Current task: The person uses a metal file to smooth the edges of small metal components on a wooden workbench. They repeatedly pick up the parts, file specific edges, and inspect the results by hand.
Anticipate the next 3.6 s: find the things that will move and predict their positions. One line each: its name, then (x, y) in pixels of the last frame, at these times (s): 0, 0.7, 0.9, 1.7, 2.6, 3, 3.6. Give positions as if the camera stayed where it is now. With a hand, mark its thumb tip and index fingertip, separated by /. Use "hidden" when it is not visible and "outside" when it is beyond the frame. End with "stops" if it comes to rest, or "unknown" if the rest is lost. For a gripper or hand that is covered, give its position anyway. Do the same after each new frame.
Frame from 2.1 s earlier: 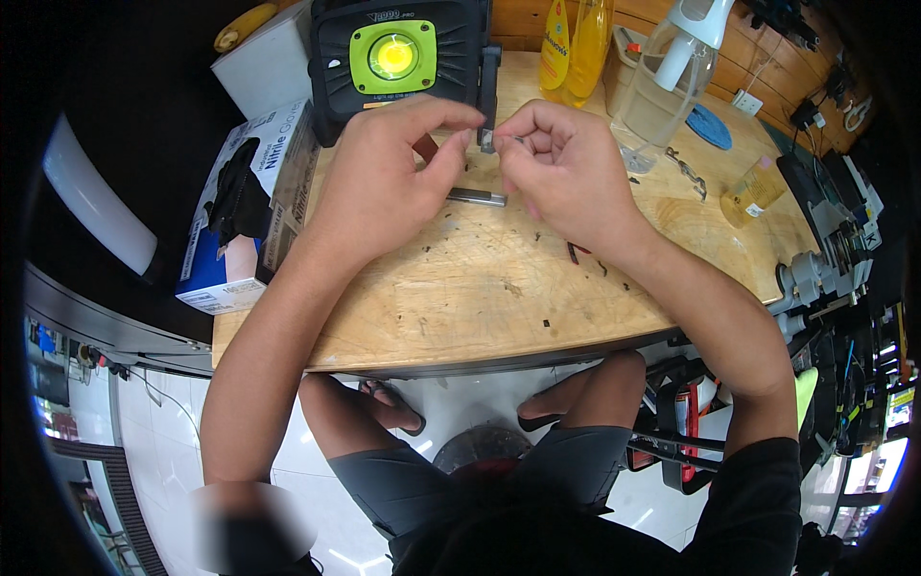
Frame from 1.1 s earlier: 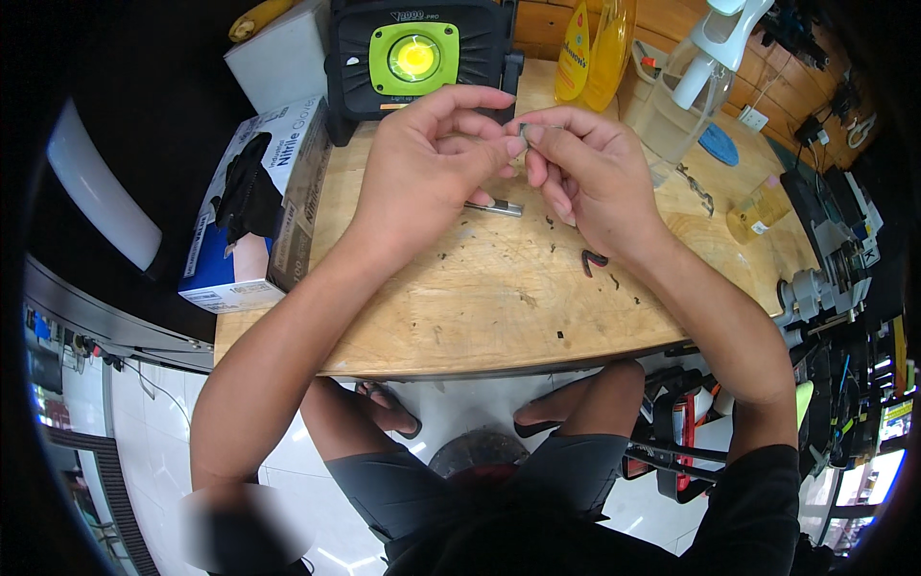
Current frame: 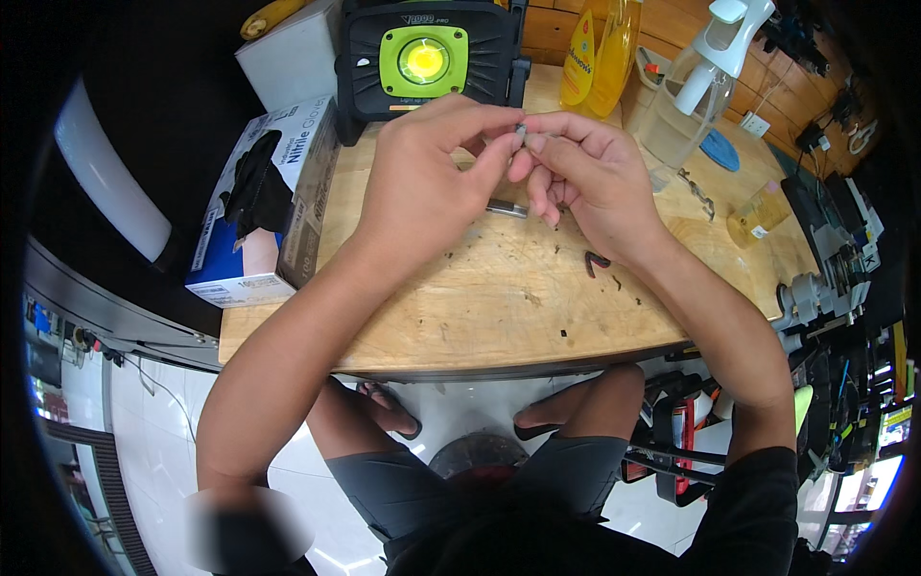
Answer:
left hand: (509, 140)/(516, 115) (496, 146)/(495, 133) (500, 152)/(491, 148) (499, 162)/(482, 167) (516, 155)/(500, 160) stops
right hand: (535, 136)/(511, 132) (532, 156)/(513, 145) (530, 161)/(513, 151) (516, 178)/(524, 162) (522, 163)/(544, 157) (523, 165)/(537, 154) (529, 161)/(538, 150)

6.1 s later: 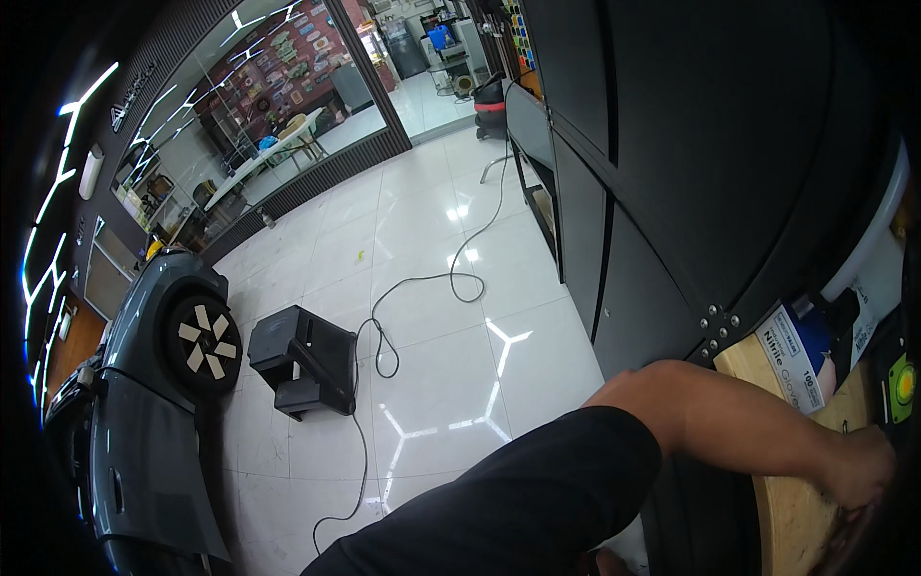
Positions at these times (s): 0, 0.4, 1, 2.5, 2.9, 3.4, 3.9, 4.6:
small grey metal emblem piece: hidden hidden hidden (885, 430) (894, 404) (873, 418) (855, 441) (853, 445)
slim silver utility knife: (843, 485) (843, 485) (843, 485) (868, 466) hidden hidden (860, 496) (860, 486)

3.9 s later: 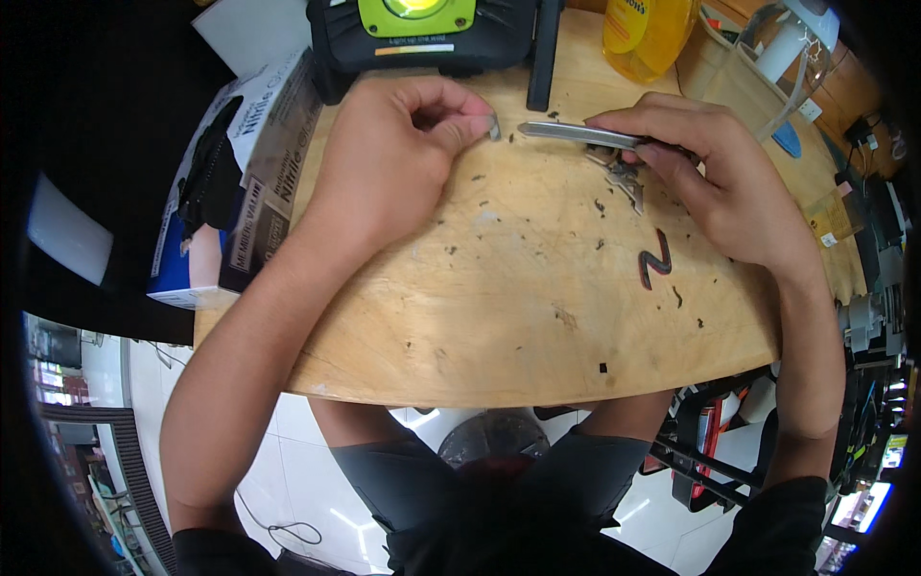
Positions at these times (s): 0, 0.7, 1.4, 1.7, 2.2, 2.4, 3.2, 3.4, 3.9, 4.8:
slim silver utility knife: (602, 137) (583, 134) (582, 135) (582, 136) (583, 133) (585, 132) stops
left hand: (479, 123)/(475, 122) (486, 123)/(480, 120) (489, 120)/(482, 117) (491, 118)/(486, 117) (493, 120)/(490, 119) (493, 122)/(488, 118) (498, 122)/(495, 120) (499, 121)/(495, 117) stops
right hand: (649, 151)/(611, 129) (624, 143)/(618, 128) (620, 145)/(612, 126) (618, 145)/(612, 126) (625, 141)/(615, 123) (626, 140)/(617, 122) (627, 142)/(616, 121) (628, 141)/(615, 121) (633, 138)/(620, 118) (632, 134)/(618, 114)

